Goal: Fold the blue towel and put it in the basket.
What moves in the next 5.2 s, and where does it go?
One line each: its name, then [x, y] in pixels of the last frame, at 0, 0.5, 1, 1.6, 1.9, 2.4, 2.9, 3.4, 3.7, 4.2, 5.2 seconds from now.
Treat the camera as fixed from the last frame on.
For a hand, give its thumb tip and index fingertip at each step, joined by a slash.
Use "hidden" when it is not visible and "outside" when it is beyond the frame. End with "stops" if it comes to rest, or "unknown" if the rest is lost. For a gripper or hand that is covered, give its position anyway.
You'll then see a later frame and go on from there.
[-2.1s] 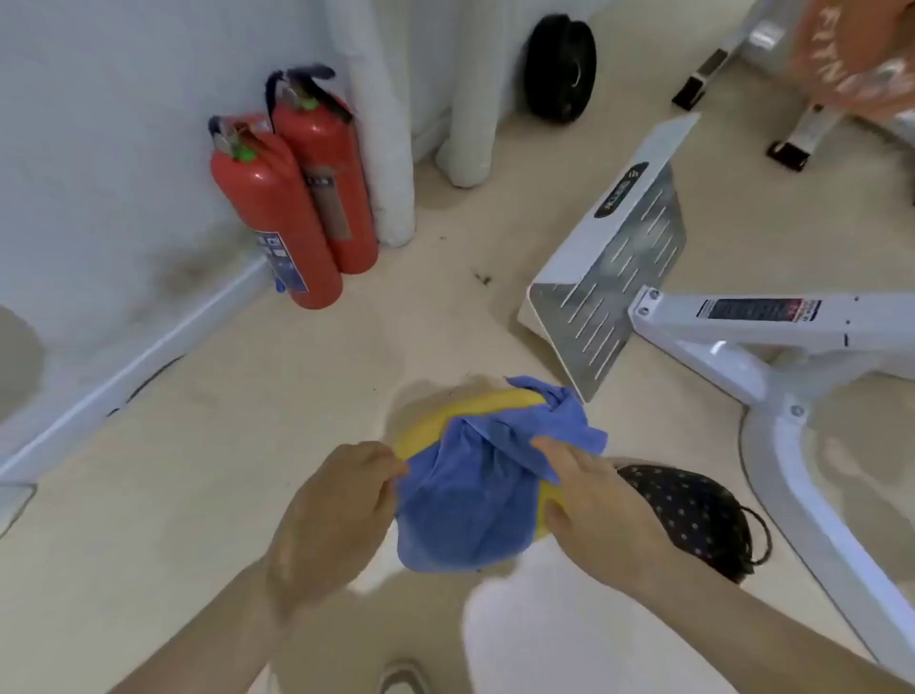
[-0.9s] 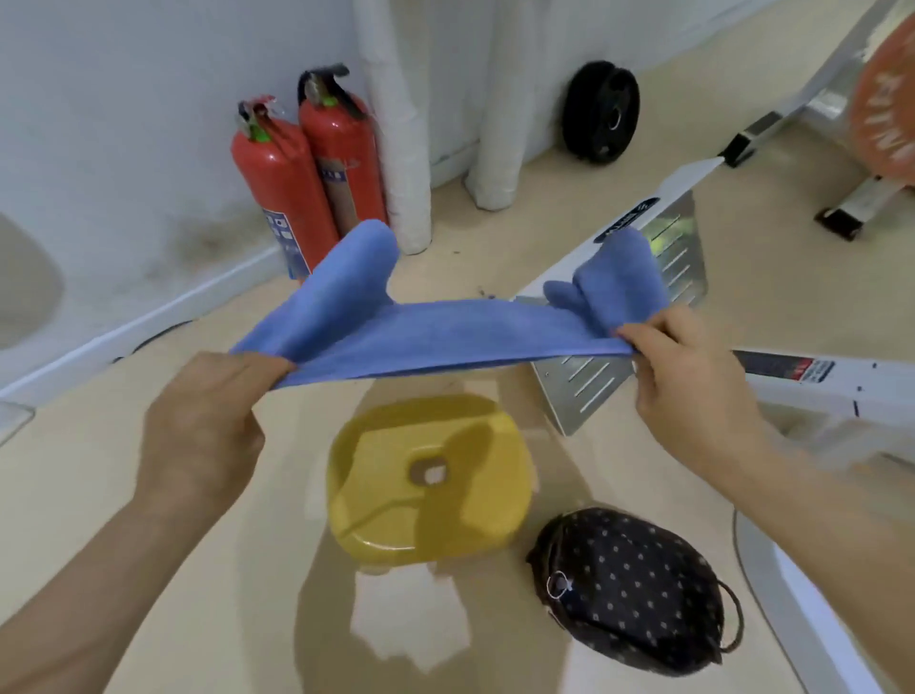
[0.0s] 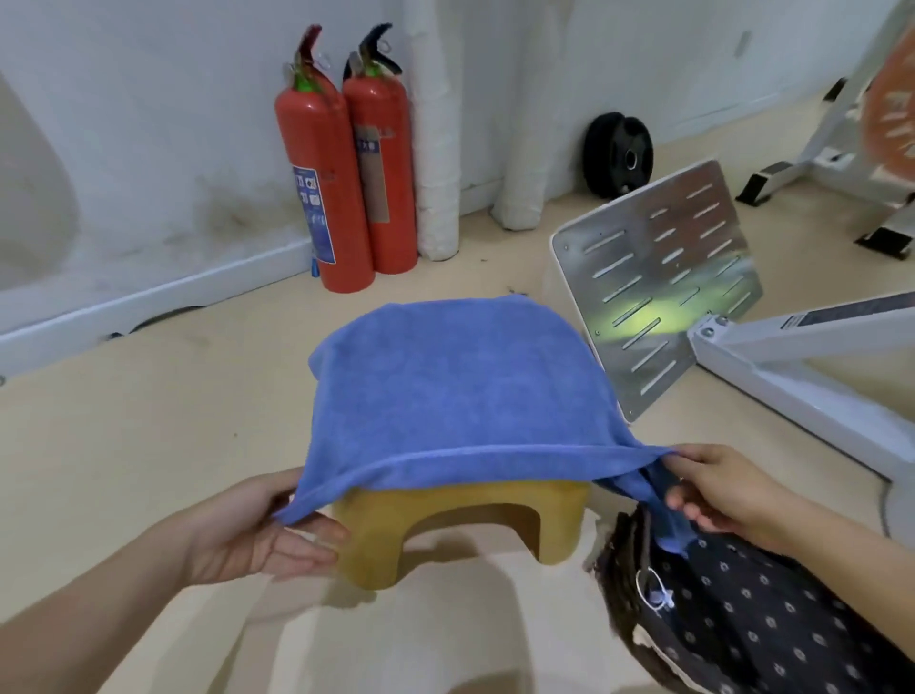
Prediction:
blue towel: [457, 398] [464, 420] [502, 401] [495, 408] [487, 421] [477, 425] [477, 425] [416, 262] [423, 282] [392, 294] [496, 56]
left hand: [320, 488]/[346, 500] [265, 529]/[289, 513] [337, 346]/[393, 338] [381, 403]/[424, 386] [447, 322]/[462, 328] [474, 308]/[473, 292] [475, 293]/[477, 274] [220, 105]/[216, 94] [266, 98]/[264, 90] outside outside
right hand: [668, 460]/[647, 465] [702, 489]/[722, 477] [623, 306]/[580, 265] [462, 398]/[473, 414] [482, 331]/[489, 342] [474, 306]/[438, 315] [470, 306]/[433, 298] [617, 297]/[609, 282] [595, 278]/[599, 269] [511, 342]/[521, 355] [805, 20]/outside

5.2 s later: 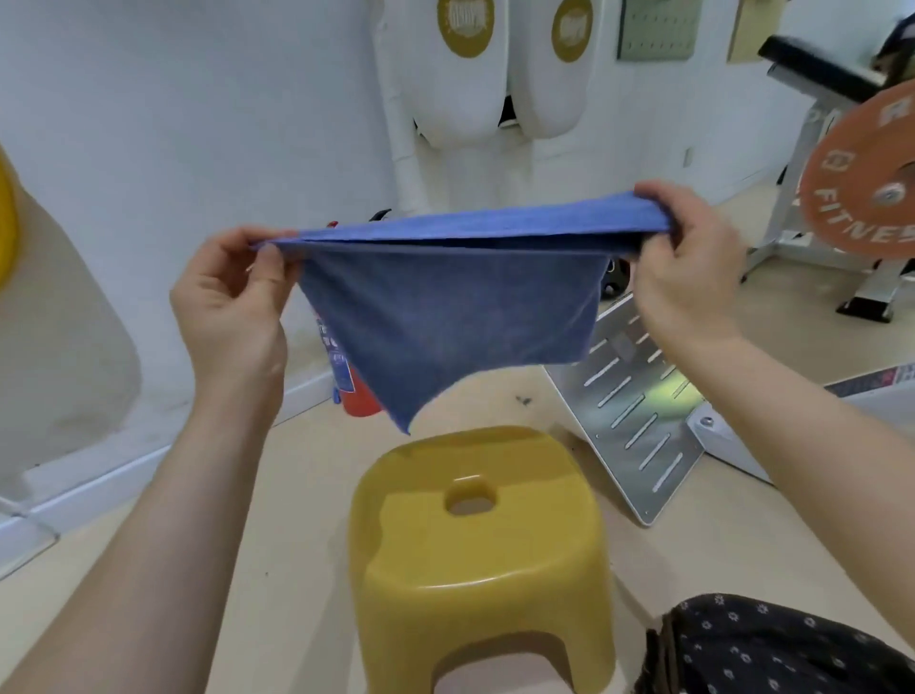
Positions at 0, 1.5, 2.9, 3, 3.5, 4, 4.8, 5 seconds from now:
blue towel: [457, 293] [470, 566] [445, 609] [443, 608] [428, 580] [437, 617] [457, 620] [463, 593]
left hand: [278, 256]/[287, 244] [371, 563]/[371, 562] [307, 487]/[307, 482] [306, 476]/[307, 475] [342, 426]/[353, 408] [431, 437]/[442, 430] [447, 460]/[425, 469] [418, 482]/[400, 475]
right hand: [660, 246]/[635, 195] [545, 532]/[546, 500] [506, 454]/[504, 438] [508, 448]/[508, 436] [469, 403]/[468, 396] [443, 438]/[415, 425] [460, 444]/[436, 415] [483, 409]/[460, 386]

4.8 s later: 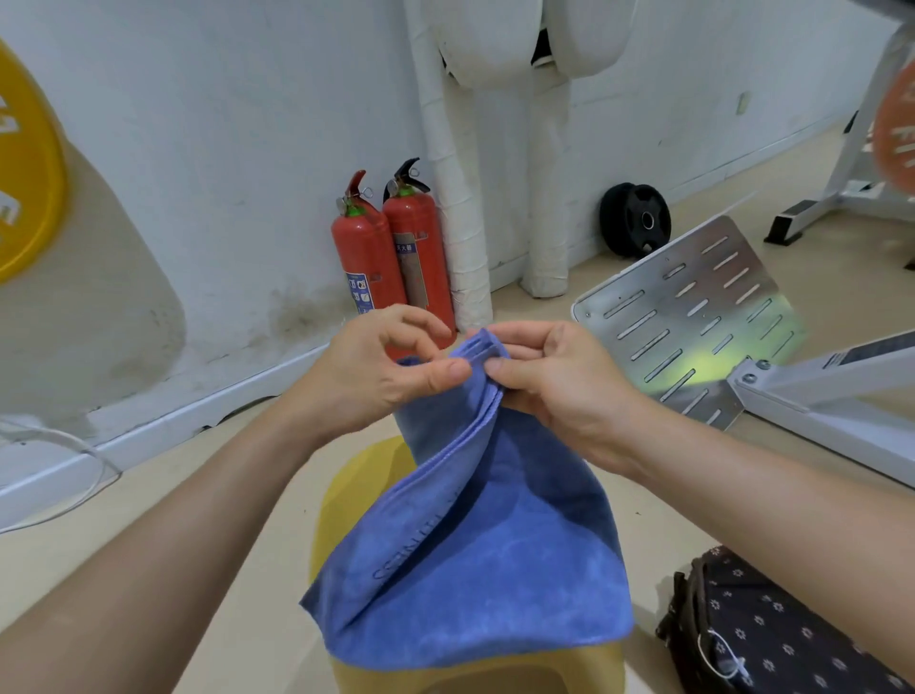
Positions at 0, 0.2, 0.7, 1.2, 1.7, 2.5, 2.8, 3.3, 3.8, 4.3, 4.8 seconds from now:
blue towel: [483, 529] [489, 508] [533, 403] [543, 419] [494, 508] [461, 501] [464, 502] [463, 503] [462, 502] [461, 497] [452, 488]
left hand: [475, 376]/[453, 386] [445, 400]/[427, 400] [507, 271]/[485, 229] [545, 214]/[519, 249] [349, 440]/[354, 457] [340, 463]/[350, 424] [408, 448]/[418, 430] [434, 437]/[429, 442] [423, 439]/[428, 434] [411, 440]/[396, 443] [491, 494]/[496, 461]
right hand: [488, 366]/[464, 338] [512, 332]/[488, 307] [562, 238]/[532, 236] [564, 417]/[519, 386] [594, 445]/[592, 445] [545, 429]/[532, 416] [541, 429]/[539, 422] [534, 403]/[540, 415] [540, 424]/[535, 420] [532, 409]/[549, 433] [542, 408]/[565, 437]

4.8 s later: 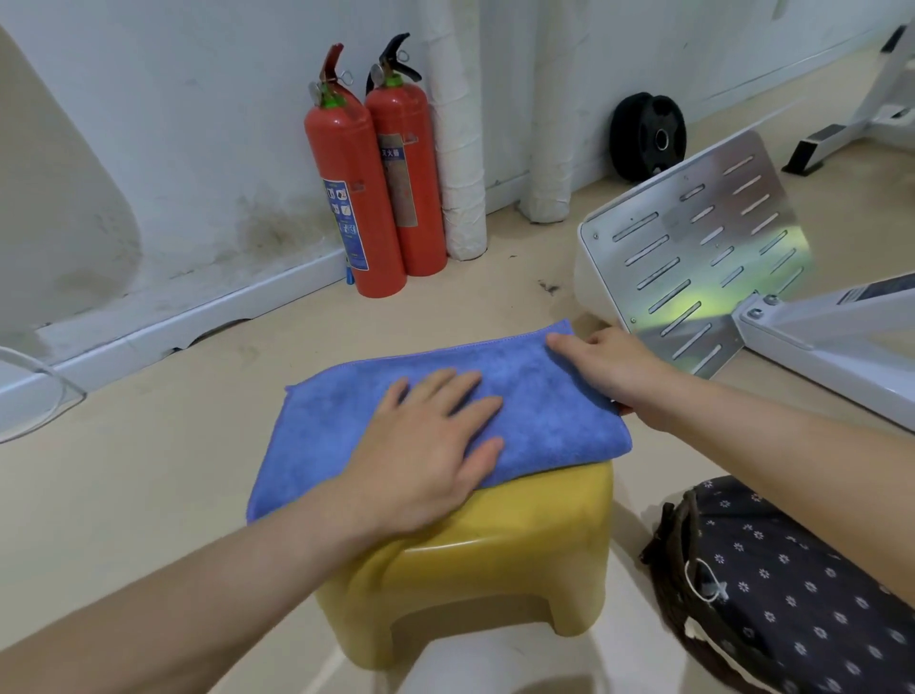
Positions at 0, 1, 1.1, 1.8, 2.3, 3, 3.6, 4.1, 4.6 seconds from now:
blue towel: [443, 418] [472, 417] [475, 418] [481, 419] [484, 414] [433, 477] [435, 432] [438, 427] [458, 469]
left hand: [488, 425]/[493, 390] [361, 407]/[311, 363] [352, 407]/[302, 381] [335, 431]/[360, 365] [346, 447]/[353, 447] [416, 458]/[424, 455] [397, 356]/[400, 364] [408, 359]/[403, 362] [405, 416]/[393, 399]
right hand: [546, 333]/[570, 366] [585, 354]/[593, 388] [576, 348]/[590, 376] [591, 342]/[598, 363] [543, 315]/[560, 302] [485, 496]/[462, 462] [471, 358]/[464, 347] [469, 346]/[478, 344] [463, 388]/[471, 375]

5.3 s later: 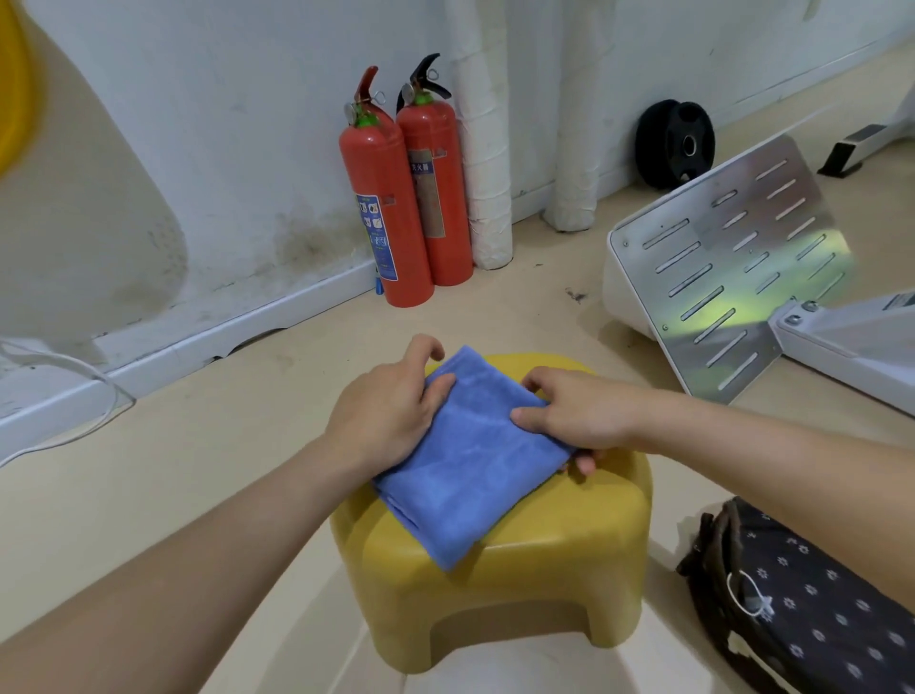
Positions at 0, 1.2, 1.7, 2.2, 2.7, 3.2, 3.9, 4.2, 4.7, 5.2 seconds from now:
blue towel: [469, 455] [482, 425] [484, 428] [492, 417] [476, 429] [520, 444] outside [911, 589] [769, 582] [779, 573]
left hand: [453, 368]/[439, 356] [471, 481]/[479, 460] [433, 433]/[440, 430] [454, 370]/[439, 384] [459, 388]/[434, 381] [505, 401]/[478, 389] outside/[882, 344] [859, 546]/[843, 517] [799, 614]/[795, 621] [792, 621]/[785, 633]
right hand: [511, 409]/[517, 412] [510, 480]/[510, 417] [524, 428]/[554, 431] [527, 400]/[543, 387] [510, 403]/[488, 387] [467, 460]/[461, 419] outside/[884, 446] outside/[875, 547] [789, 557]/[783, 574] [781, 560]/[795, 539]

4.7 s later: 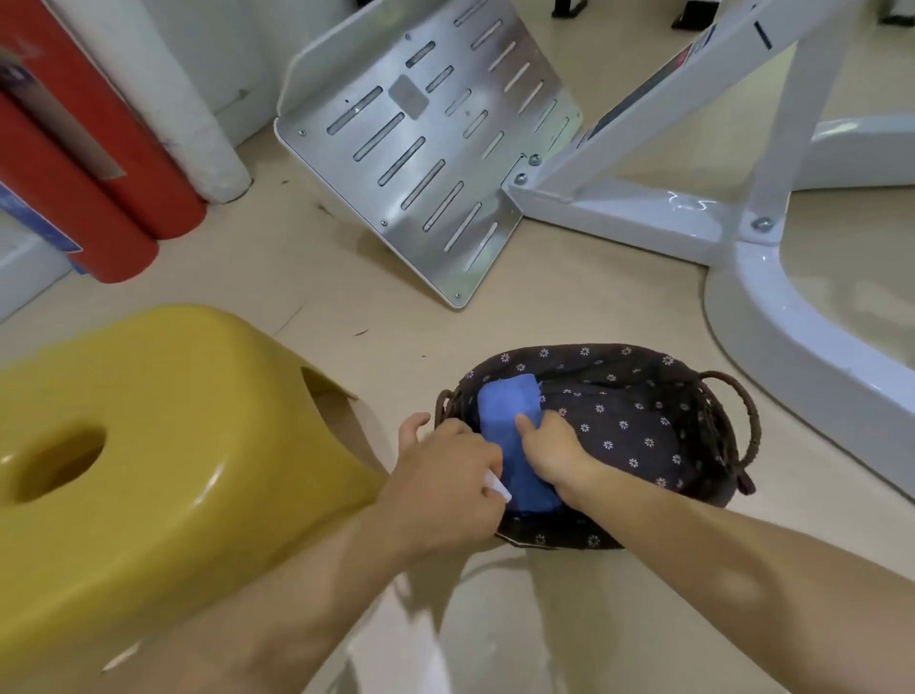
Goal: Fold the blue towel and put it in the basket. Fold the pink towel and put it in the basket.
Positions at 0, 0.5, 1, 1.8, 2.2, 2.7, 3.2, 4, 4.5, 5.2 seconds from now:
left hand: [485, 482]/[483, 490] [507, 478]/[501, 493] [518, 476]/[510, 396] [501, 478]/[508, 396] [506, 465]/[510, 486] unknown
right hand: [520, 415]/[526, 428] [510, 422]/[520, 397] [516, 475]/[514, 391] [520, 499]/[512, 418] [555, 481]/[544, 416] unknown

